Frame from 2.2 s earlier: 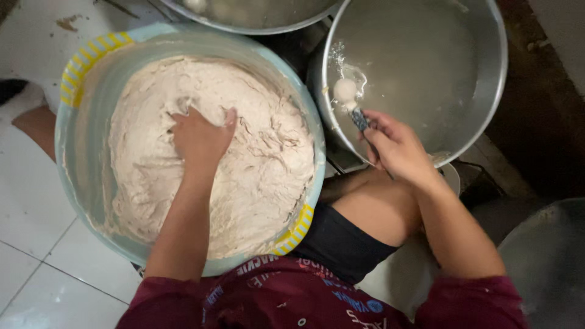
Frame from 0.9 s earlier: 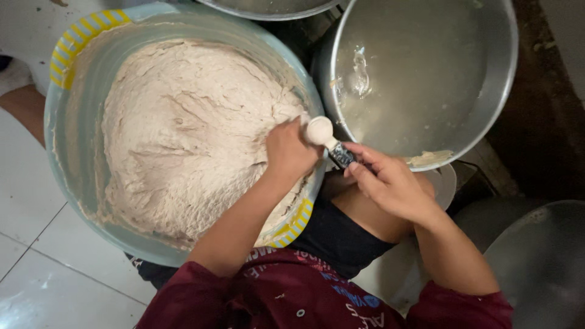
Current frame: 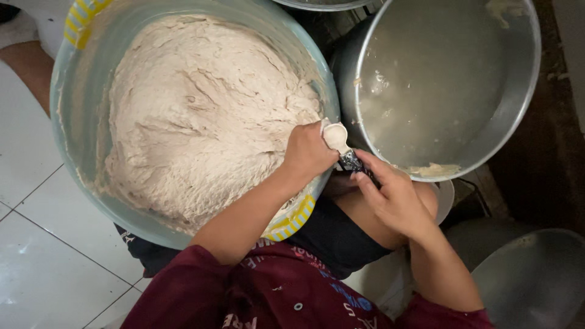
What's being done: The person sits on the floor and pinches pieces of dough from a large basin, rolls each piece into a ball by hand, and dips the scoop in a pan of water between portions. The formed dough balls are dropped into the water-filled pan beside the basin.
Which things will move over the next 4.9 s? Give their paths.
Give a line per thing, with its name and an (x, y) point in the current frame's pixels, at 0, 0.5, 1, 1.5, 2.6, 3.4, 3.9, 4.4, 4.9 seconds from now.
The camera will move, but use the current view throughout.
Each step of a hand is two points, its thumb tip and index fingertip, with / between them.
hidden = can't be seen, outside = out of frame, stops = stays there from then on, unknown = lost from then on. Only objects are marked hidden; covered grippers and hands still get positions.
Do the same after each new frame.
white scoop with black handle: (347, 155) (419, 127) (348, 158) (421, 82) (353, 158) (410, 145) (350, 168) (418, 143) (344, 171)
dough ball: hidden (315, 135) (332, 141) (409, 59) hidden hidden hidden hidden hidden
left hand: (338, 142)/(331, 133) (334, 133)/(323, 123) (338, 144)/(332, 133) (226, 39)/(159, 27) (336, 147)/(326, 133) (334, 136)/(321, 136) (335, 153)/(319, 132) (333, 138)/(318, 138) (334, 161)/(327, 147)
right hand: (359, 177)/(356, 151) (422, 147)/(431, 121) (359, 183)/(358, 153) (417, 106)/(426, 79) (359, 179)/(364, 152) (405, 169)/(410, 147) (363, 189)/(356, 164) (413, 168)/(417, 144) (354, 195)/(346, 171)

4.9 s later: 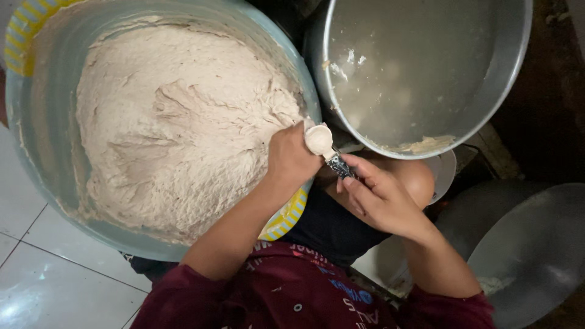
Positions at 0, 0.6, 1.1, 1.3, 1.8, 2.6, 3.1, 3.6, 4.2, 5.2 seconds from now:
white scoop with black handle: (333, 158) (403, 81) (432, 76) (368, 120) (355, 134) (338, 148) (400, 119) (340, 149) (386, 95) (334, 149)
dough ball: hidden hidden (297, 121) (301, 127) (339, 112) hidden hidden hidden hidden hidden
dough ball: hidden hidden hidden hidden hidden hidden (301, 128) (316, 134) (378, 69) hidden
left hand: (324, 147)/(314, 134) (302, 137)/(270, 129) (316, 114)/(303, 121) (322, 117)/(305, 120) (322, 120)/(294, 109) (325, 131)/(317, 126) (323, 125)/(307, 124) (327, 136)/(315, 130) (307, 133)/(293, 111) (329, 134)/(319, 129)
right hand: (346, 182)/(335, 158) (403, 108)/(414, 81) (428, 105)/(439, 84) (381, 141)/(377, 126) (370, 155)/(362, 135) (348, 172)/(345, 140) (405, 144)/(412, 111) (352, 176)/(347, 144) (392, 122)/(384, 100) (351, 170)/(342, 146)

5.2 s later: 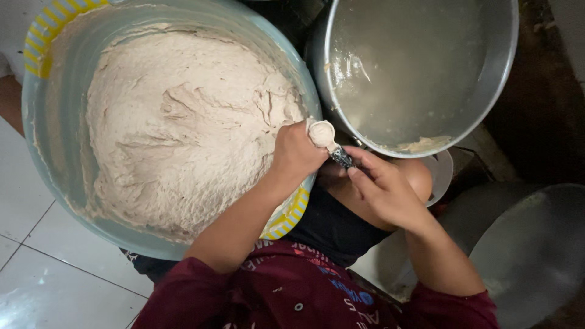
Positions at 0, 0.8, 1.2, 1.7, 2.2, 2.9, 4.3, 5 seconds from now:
white scoop with black handle: (335, 151) (355, 143) (344, 152) (402, 128) (333, 158) (385, 61) (380, 85) (337, 130)
left hand: (330, 137)/(320, 132) (331, 136)/(315, 131) (325, 142)/(308, 125) (321, 130)/(307, 130) (325, 148)/(314, 139) (311, 126)/(282, 120) (318, 117)/(309, 121) (322, 125)/(312, 114)
right hand: (352, 171)/(343, 147) (368, 167)/(365, 141) (362, 172)/(352, 148) (405, 158)/(407, 126) (346, 180)/(335, 155) (391, 87)/(399, 57) (387, 104)/(391, 78) (356, 150)/(346, 127)

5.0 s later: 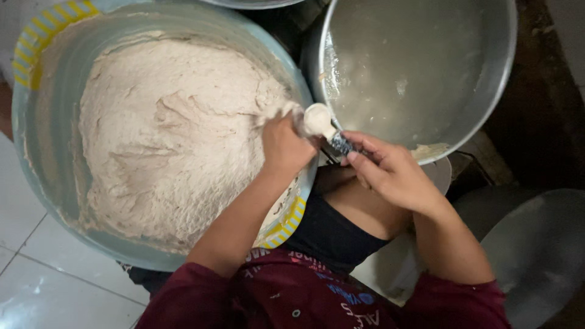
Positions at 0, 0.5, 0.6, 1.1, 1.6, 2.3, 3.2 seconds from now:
white scoop with black handle: (334, 137) (373, 101) (352, 130) (329, 144) (360, 68) (332, 144) (340, 140)
dough ball: hidden (300, 135) (304, 137) (312, 125) hidden hidden hidden
left hand: (319, 131)/(308, 121) (318, 127)/(305, 128) (321, 128)/(307, 129) (313, 132)/(296, 117) (311, 138)/(286, 129) (320, 132)/(313, 124) (322, 135)/(308, 125)
right hand: (352, 157)/(342, 134) (381, 130)/(381, 104) (366, 150)/(365, 121) (347, 165)/(334, 141) (367, 95)/(376, 73) (347, 165)/(342, 140) (355, 164)/(352, 135)

